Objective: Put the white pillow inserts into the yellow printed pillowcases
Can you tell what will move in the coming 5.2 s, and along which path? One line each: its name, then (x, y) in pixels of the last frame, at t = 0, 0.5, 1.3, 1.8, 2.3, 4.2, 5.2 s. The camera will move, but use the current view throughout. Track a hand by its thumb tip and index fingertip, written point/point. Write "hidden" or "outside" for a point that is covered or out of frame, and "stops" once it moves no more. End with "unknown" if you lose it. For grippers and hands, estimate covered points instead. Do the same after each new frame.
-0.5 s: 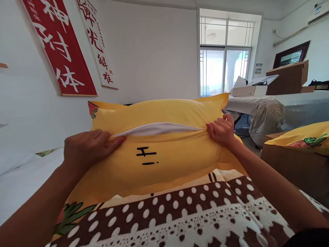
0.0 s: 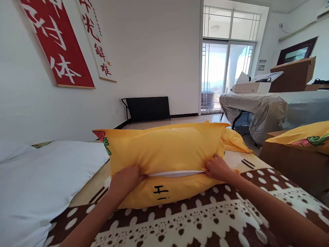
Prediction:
pillow in yellow printed pillowcase: (166, 163) (166, 169) (165, 178) (156, 197) (156, 190) (176, 99) (172, 123)
left hand: (147, 174)/(139, 177) (121, 148)/(124, 152) (130, 218)/(120, 228) (65, 160)/(74, 156) (67, 164)/(58, 168) (73, 58)/(54, 25) unknown
right hand: (204, 169)/(209, 170) (218, 137)/(218, 144) (221, 187)/(226, 191) (256, 164)/(249, 162) unknown

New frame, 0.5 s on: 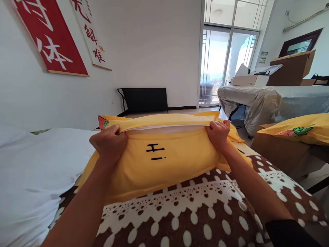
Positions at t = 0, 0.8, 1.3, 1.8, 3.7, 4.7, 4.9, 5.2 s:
pillow in yellow printed pillowcase: (162, 152) (161, 161) (152, 173) (153, 170) (170, 85) (167, 110) (162, 113) (156, 128)
left hand: (119, 132)/(122, 136) (130, 191)/(121, 199) (68, 139)/(74, 138) (69, 143)/(60, 148) (70, 38)/(47, 2) unknown
right hand: (210, 125)/(211, 131) (211, 169)/(215, 172) (242, 148)/(236, 147) unknown

